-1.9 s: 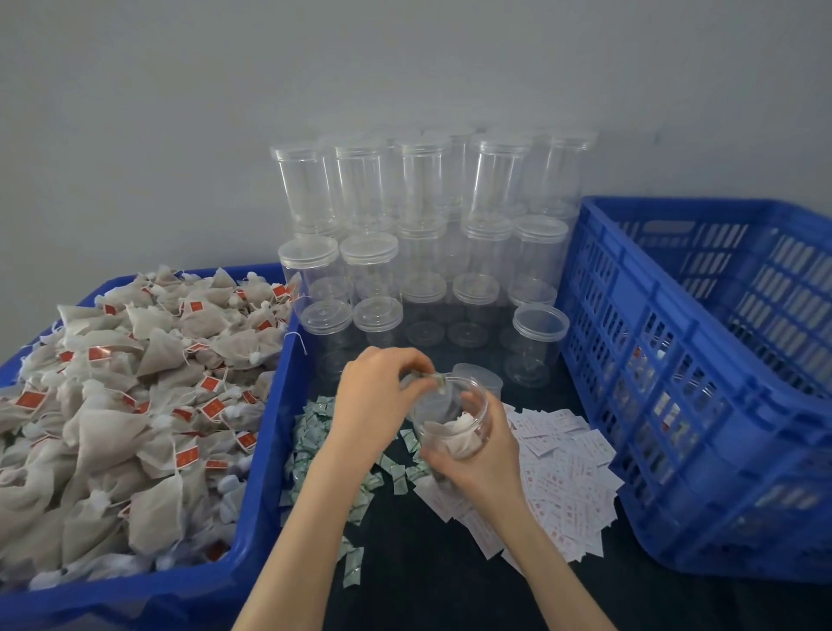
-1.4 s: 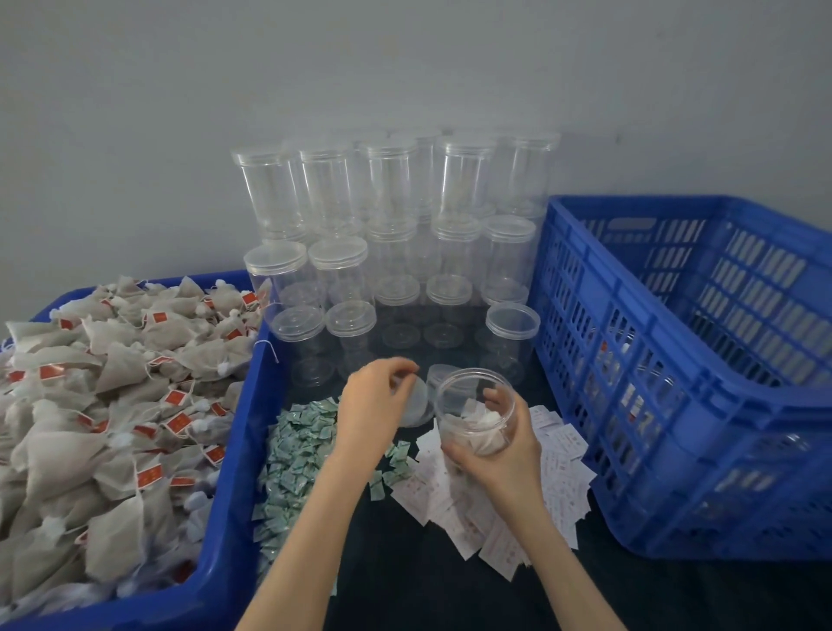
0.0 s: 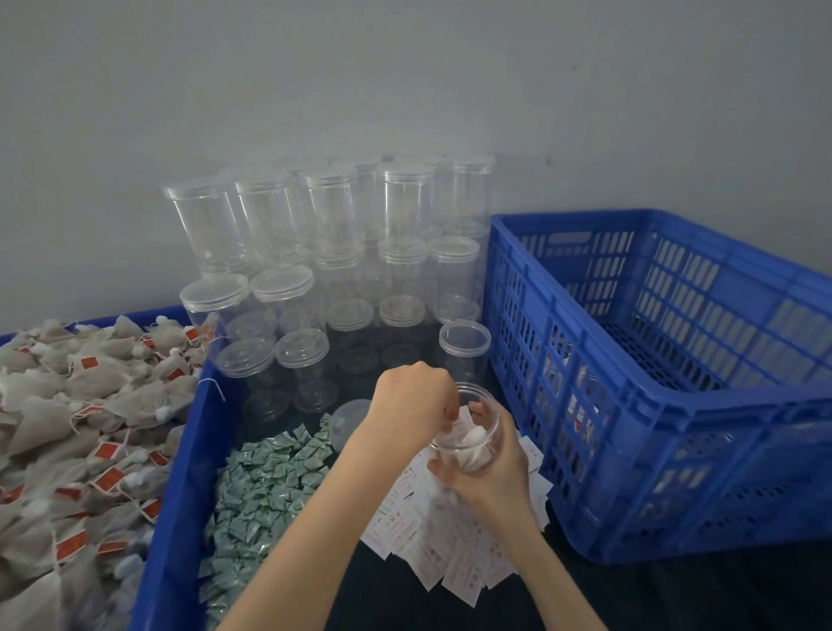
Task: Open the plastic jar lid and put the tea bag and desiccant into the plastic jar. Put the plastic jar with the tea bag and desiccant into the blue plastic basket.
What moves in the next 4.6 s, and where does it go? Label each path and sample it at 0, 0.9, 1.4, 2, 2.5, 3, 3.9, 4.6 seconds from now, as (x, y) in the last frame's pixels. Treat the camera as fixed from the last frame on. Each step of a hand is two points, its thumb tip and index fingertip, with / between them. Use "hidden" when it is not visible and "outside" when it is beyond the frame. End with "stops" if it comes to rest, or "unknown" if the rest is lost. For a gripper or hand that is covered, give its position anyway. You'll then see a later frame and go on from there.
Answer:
clear plastic jar: (465, 436) (446, 402) (518, 293) (710, 332) (761, 353) (756, 390) hidden hidden
white printed paper slip: (458, 424) (434, 383) (509, 276) (702, 319) (754, 341) hidden hidden hidden
left hand: (447, 402)/(456, 402) (452, 416)/(441, 342) (471, 319)/(456, 270) (652, 307)/(685, 299) (650, 315)/(685, 314) (650, 320)/(688, 318) (638, 312)/(676, 312) (400, 352)/(418, 347)
right hand: (422, 468)/(470, 402) (412, 410)/(450, 326) (499, 260)/(532, 206) (691, 302)/(743, 289) (732, 320)/(799, 320) (754, 395)/(792, 395) (724, 414)/(688, 383) (413, 294)/(413, 278)

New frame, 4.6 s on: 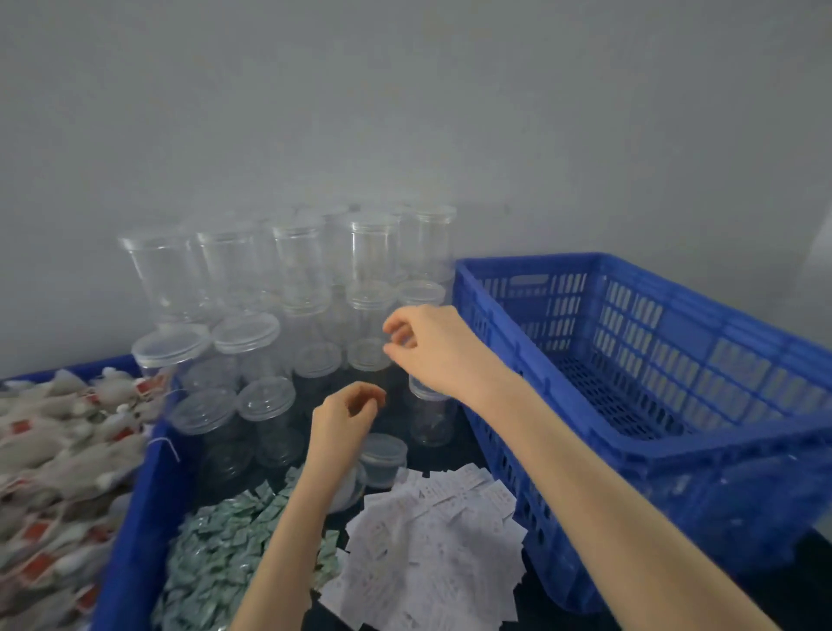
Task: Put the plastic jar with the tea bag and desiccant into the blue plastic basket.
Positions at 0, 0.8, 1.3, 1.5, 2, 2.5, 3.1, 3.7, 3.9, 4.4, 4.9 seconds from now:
clear plastic jar: (433, 409) (428, 404) (408, 407) (360, 425) (342, 424) (334, 420) (350, 436) (333, 452) (317, 465) (346, 451) (325, 457)
clear round jar lid: (430, 386) (431, 380) (408, 381) (358, 396) (335, 394) (328, 382) (341, 402) (323, 421) (305, 431) (339, 418) (311, 427)
left hand: (371, 402)/(389, 396) (342, 449)/(360, 447) (363, 426)/(348, 387) (381, 422)/(334, 353) (366, 424)/(340, 354) (375, 389)/(315, 334) (368, 433)/(337, 359) (353, 461)/(303, 357) (331, 469)/(288, 358) (336, 467)/(299, 371) (369, 435)/(279, 384)
right hand: (383, 346)/(382, 328) (409, 396)/(457, 369) (383, 409)/(431, 348) (341, 441)/(380, 350) (321, 457)/(338, 398) (305, 439)/(342, 392) (315, 447)/(356, 403) (303, 483)/(349, 413) (287, 497)/(328, 427) (309, 490)/(352, 425) (295, 482)/(338, 424)

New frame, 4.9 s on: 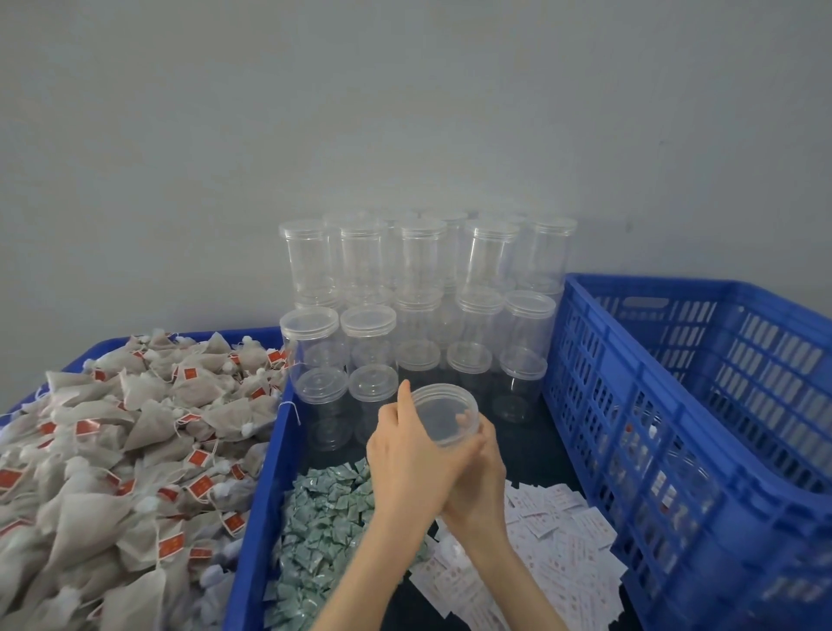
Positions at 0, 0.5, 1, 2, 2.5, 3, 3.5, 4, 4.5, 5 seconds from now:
clear plastic jar: (442, 444) (442, 449) (440, 460) (514, 465) (519, 449) (461, 425) (335, 453) (310, 502) (297, 553) (301, 563)
clear round jar lid: (442, 412) (442, 418) (444, 430) (483, 395) (486, 413) (489, 431) (493, 449) stops
left hand: (483, 431)/(402, 370) (478, 443)/(423, 376) (471, 463)/(446, 379) (497, 410)/(465, 397) unknown
right hand: (413, 461)/(448, 417) (397, 479)/(444, 422) (404, 489)/(443, 428) (474, 472)/(523, 426) (484, 462)/(531, 415) (423, 443)/(471, 387) (296, 488)/(341, 420) (271, 547)/(320, 458) (256, 612)/(303, 505) outside/(306, 513)

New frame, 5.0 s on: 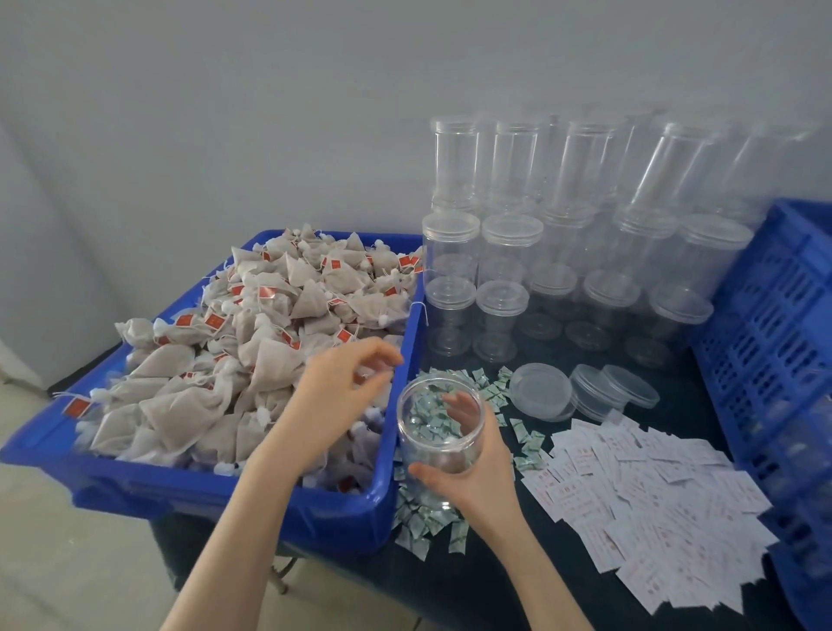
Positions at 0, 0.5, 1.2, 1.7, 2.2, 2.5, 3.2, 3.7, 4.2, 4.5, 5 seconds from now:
clear plastic jar: (439, 436) (435, 431) (436, 431) (436, 424) (437, 413) (438, 404) (438, 403) (436, 406) (437, 402) (444, 397) (449, 399)
white tea bag with red tag: hidden hidden (324, 411) (381, 361) (442, 428) (449, 423) (450, 422) (449, 425) (450, 419) hidden hidden
white tea bag with red tag: hidden hidden hidden hidden hidden hidden hidden (360, 335) (435, 304) (443, 378) (434, 392)
left hand: (392, 375)/(409, 361) (355, 423)/(340, 422) (342, 436)/(327, 400) (376, 339)/(381, 335) (453, 377)/(475, 367) (374, 344)/(379, 336) (355, 341)/(368, 333) (362, 330)/(361, 330) (431, 267)/(438, 260) (458, 365)/(465, 358) (463, 324)/(475, 332)
right hand: (403, 476)/(444, 397) (402, 468)/(440, 393) (398, 469)/(439, 393) (401, 460)/(441, 387) (401, 442)/(442, 372) (400, 442)/(442, 371) (401, 438)/(442, 371) (401, 443)/(439, 376) (404, 437)/(442, 375) (408, 429)/(450, 365) (411, 436)/(454, 372)

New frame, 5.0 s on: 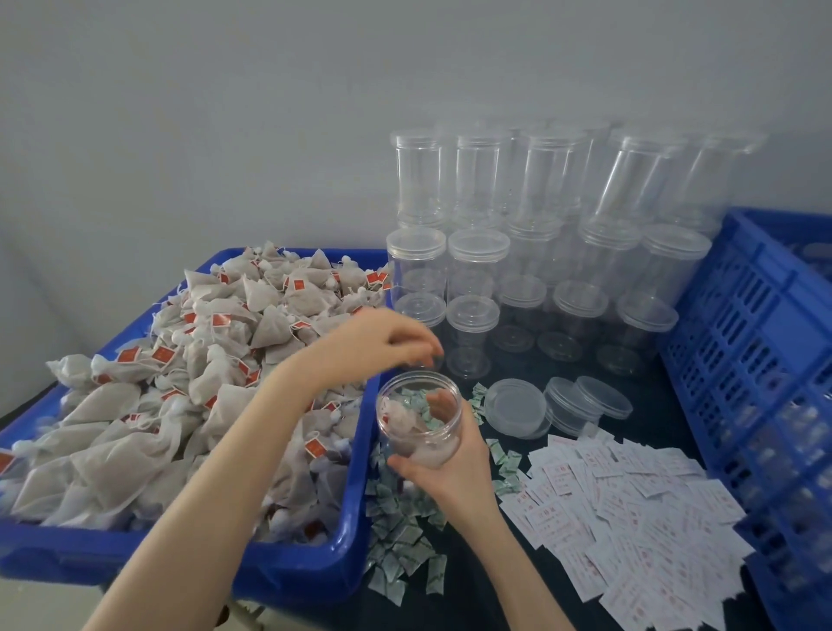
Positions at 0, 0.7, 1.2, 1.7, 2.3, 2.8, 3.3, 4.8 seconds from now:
clear plastic jar: (420, 428) (425, 425) (425, 425) (430, 416) (435, 415) (439, 414) (468, 417) (561, 439)
white tea bag with red tag: (403, 422) (408, 416) (408, 412) (408, 408) (414, 407) (419, 406) hidden hidden
white tea bag with red tag: hidden (353, 327) (425, 418) (436, 430) (440, 429) (444, 431) hidden hidden
white tea bag with red tag: hidden hidden hidden hidden hidden (375, 305) (475, 408) (563, 435)
left hand: (431, 349)/(443, 357) (345, 306)/(353, 299) (437, 399)/(449, 395) (386, 334)/(399, 329) (368, 368)/(373, 361) (383, 300)/(382, 295) (472, 397)/(489, 398) (539, 352)/(544, 346)
right hand: (380, 471)/(424, 398) (390, 468)/(428, 394) (386, 464)/(424, 390) (395, 455)/(434, 381) (400, 452)/(440, 386) (403, 454)/(446, 387) (424, 450)/(468, 381) (517, 465)/(563, 411)

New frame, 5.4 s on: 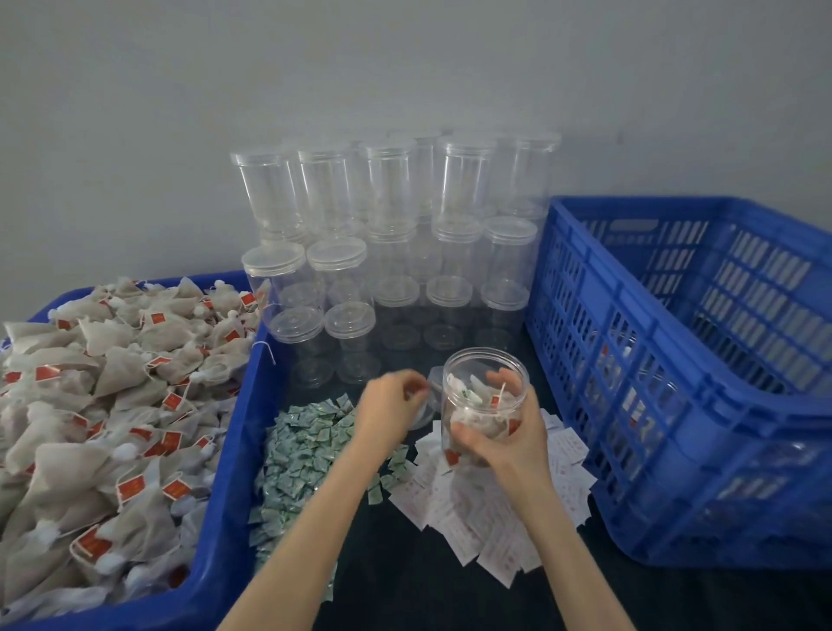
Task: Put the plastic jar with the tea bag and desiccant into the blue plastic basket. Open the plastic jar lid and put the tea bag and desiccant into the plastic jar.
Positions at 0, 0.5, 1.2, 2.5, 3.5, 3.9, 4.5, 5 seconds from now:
clear plastic jar: (482, 406) (497, 402) (498, 407) (497, 351) (739, 278) (731, 374) (713, 393) (702, 402)
white tea bag with red tag: (484, 402) (499, 399) (499, 403) (495, 369) (736, 280) (728, 383) hidden hidden
small green desiccant packet: (464, 394) (479, 393) (482, 400) hidden hidden hidden hidden hidden
white printed paper slip: hidden hidden (432, 338) (497, 338) (732, 266) hidden hidden hidden
left hand: (427, 389)/(432, 388) (454, 446)/(447, 452) (419, 340)/(423, 331) (492, 366)/(487, 288) (539, 324)/(570, 308) (537, 331)/(569, 316) (532, 321)/(560, 305) (470, 315)/(487, 301)
right hand: (446, 435)/(484, 378) (459, 430)/(499, 374) (457, 436)/(499, 380) (453, 347)/(502, 267) (702, 236)/(752, 250) (690, 340)/(743, 314) (671, 398)/(689, 368) (643, 337)/(659, 314)

